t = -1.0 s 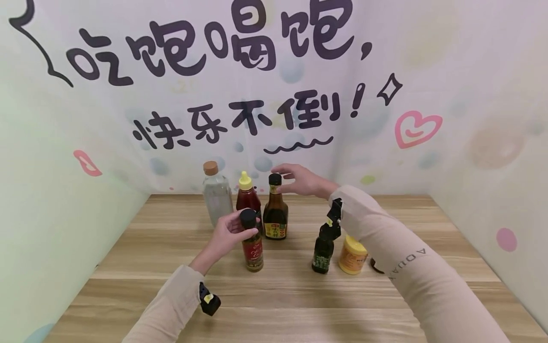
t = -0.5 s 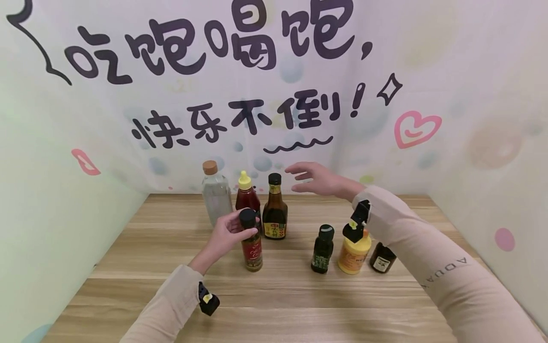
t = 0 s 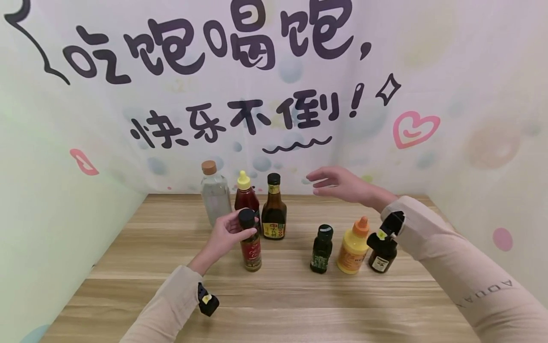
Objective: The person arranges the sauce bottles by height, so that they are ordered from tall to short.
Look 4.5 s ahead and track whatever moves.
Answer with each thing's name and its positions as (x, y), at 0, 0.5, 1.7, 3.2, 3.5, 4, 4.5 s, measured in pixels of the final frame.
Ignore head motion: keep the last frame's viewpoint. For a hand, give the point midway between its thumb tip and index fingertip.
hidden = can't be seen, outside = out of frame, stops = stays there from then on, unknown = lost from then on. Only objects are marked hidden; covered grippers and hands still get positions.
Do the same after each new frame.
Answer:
slim red-label bottle with black cap: (250, 244) (250, 244) (250, 244) (255, 234) (263, 229) (280, 226) (291, 224)
left hand: (254, 221) (254, 220) (254, 220) (259, 210) (267, 203) (289, 201) (299, 199)
right hand: (309, 186) (330, 200) (346, 226) stops

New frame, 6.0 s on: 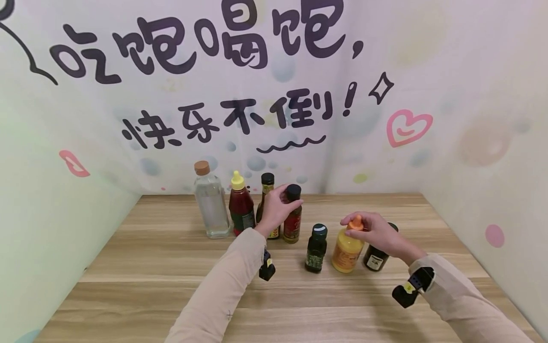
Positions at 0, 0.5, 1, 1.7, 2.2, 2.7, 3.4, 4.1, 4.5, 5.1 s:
left hand: (298, 193) (297, 192) (297, 194) (294, 189) (294, 184) (308, 198) (327, 227) (326, 231) stops

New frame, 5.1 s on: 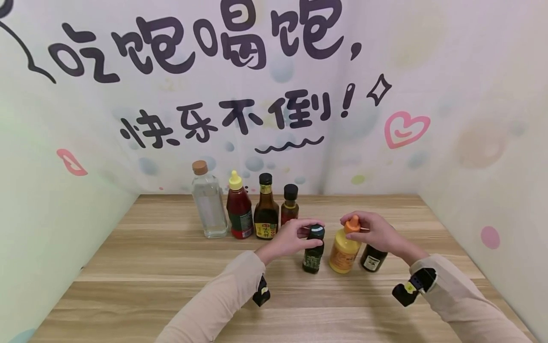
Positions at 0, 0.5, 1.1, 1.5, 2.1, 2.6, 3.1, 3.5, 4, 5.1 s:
yellow squeeze bottle with orange cap: (345, 247) (347, 241) (341, 224) (334, 218) (322, 215) (314, 214) stops
right hand: (342, 229) (345, 222) (339, 205) (330, 201) (316, 200) (309, 202) (309, 201) (308, 201) (309, 201) (352, 200)

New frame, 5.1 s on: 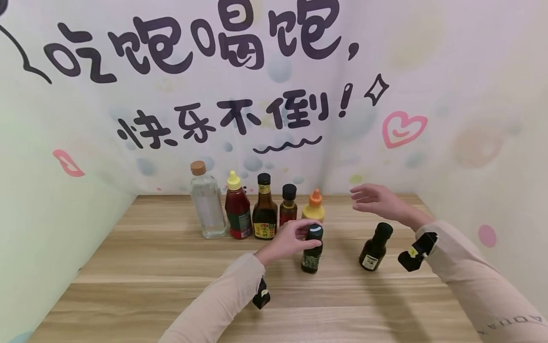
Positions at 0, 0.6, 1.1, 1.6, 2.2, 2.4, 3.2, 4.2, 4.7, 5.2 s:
small dark green-label bottle: (312, 251) (312, 250) (312, 250) (312, 250) (312, 250) (312, 250) (319, 242) (330, 228) (333, 225) (335, 224)
left hand: (320, 234) (320, 233) (320, 233) (320, 233) (320, 234) (320, 234) (328, 225) (340, 210) (344, 209) (344, 207)
right hand: (350, 199) (369, 217) (371, 230) stops

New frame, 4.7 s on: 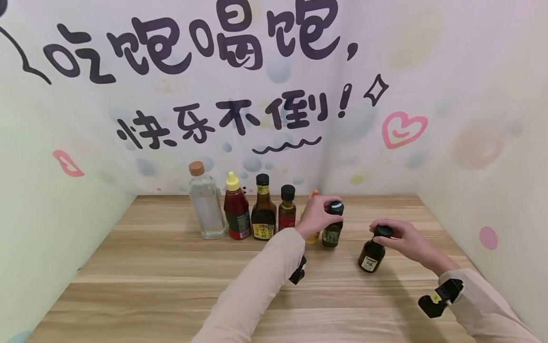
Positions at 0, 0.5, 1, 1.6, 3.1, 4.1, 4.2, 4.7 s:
small dark bottle with white label: (373, 251) (374, 250) (374, 251) (374, 250) (378, 247) (368, 230) (366, 229) (361, 227)
right hand: (370, 233) (371, 233) (371, 233) (371, 233) (376, 229) (365, 210) (364, 210) (358, 208)

